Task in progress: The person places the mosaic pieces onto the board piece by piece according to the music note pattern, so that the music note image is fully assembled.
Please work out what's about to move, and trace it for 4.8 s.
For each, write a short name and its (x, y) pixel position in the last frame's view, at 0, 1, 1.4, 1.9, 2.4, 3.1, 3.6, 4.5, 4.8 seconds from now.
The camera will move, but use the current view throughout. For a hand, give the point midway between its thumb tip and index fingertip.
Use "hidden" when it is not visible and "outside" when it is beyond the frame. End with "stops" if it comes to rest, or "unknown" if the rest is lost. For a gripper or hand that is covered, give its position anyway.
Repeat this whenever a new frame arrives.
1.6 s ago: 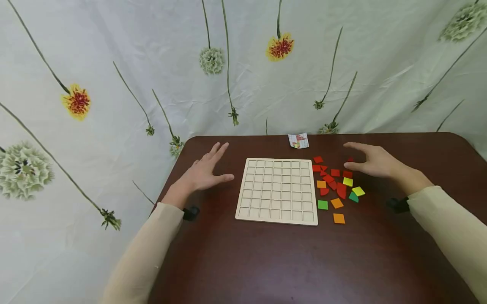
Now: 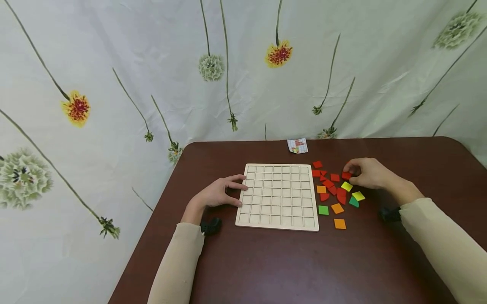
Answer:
red square tile: (346, 176) (292, 166) (280, 168) stops
right hand: (336, 177) (282, 168) (270, 169) (268, 169) (268, 169) (302, 160) (322, 155) (338, 164) (337, 164)

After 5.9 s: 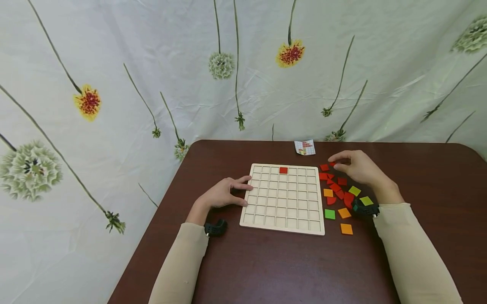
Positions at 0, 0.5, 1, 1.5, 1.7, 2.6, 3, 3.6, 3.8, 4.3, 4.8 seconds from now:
red triangle tile: (333, 164) (313, 168) (299, 170) (293, 171) stops
red square tile: (342, 182) (342, 182) (342, 182) (342, 182) (342, 182) (342, 182) (342, 182) (342, 182) (342, 181) (337, 175) (321, 174)
right hand: (321, 164) (303, 168) (287, 169) (282, 170) (281, 169) (297, 166) (315, 172) (328, 181) (330, 182) (325, 175) (310, 175)

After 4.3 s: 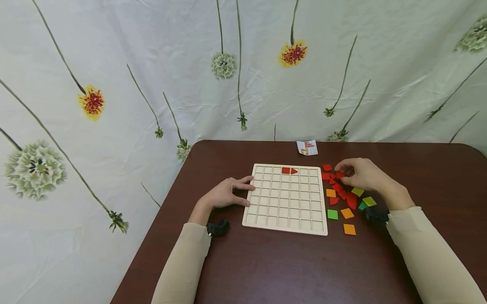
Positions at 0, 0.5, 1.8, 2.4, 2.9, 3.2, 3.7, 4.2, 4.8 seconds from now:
red square tile: (339, 176) (323, 174) (286, 178) stops
red square tile: (327, 167) (327, 167) (327, 167) (327, 167) (327, 167) (327, 167) (327, 167) (325, 166) (312, 170)
right hand: (327, 176) (312, 175) (275, 178) (275, 179) (294, 172) (307, 166) (318, 169) (315, 167) (302, 171)

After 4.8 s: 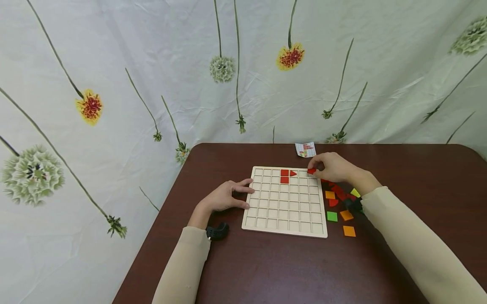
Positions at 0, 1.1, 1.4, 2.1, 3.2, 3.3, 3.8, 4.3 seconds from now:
red square tile: (311, 171) (293, 180) stops
red triangle tile: hidden hidden hidden hidden (334, 180) (334, 180) (333, 178) (316, 178)
right hand: (301, 173) (284, 181) (287, 180) (311, 176) (322, 181) (322, 181) (322, 178) (305, 179)

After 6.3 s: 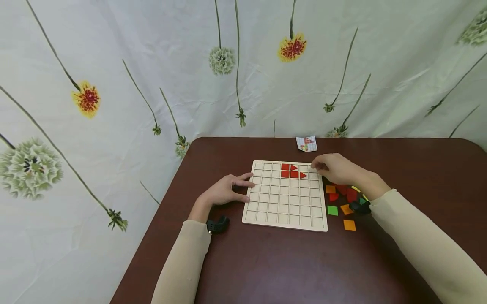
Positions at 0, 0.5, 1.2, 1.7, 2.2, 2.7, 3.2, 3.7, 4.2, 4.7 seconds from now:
red square tile: (325, 174) (325, 174) (325, 174) (316, 174) (294, 180) (286, 181) stops
right hand: (305, 170) (317, 173) (314, 175) (304, 175) (281, 182) (274, 183) (273, 183) (295, 179) (326, 182) (328, 183)

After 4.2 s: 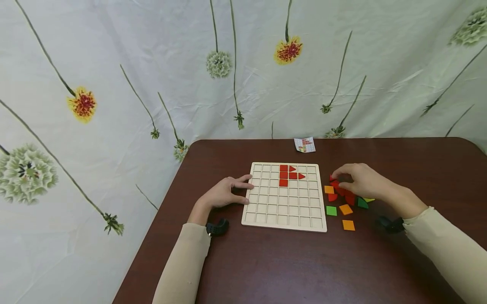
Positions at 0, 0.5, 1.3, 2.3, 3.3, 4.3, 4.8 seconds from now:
red square tile: (336, 185) (336, 185) (336, 186) (306, 181) (293, 184) stops
right hand: (324, 183) (326, 184) (325, 186) (296, 182) (284, 184) (326, 188) (336, 195)

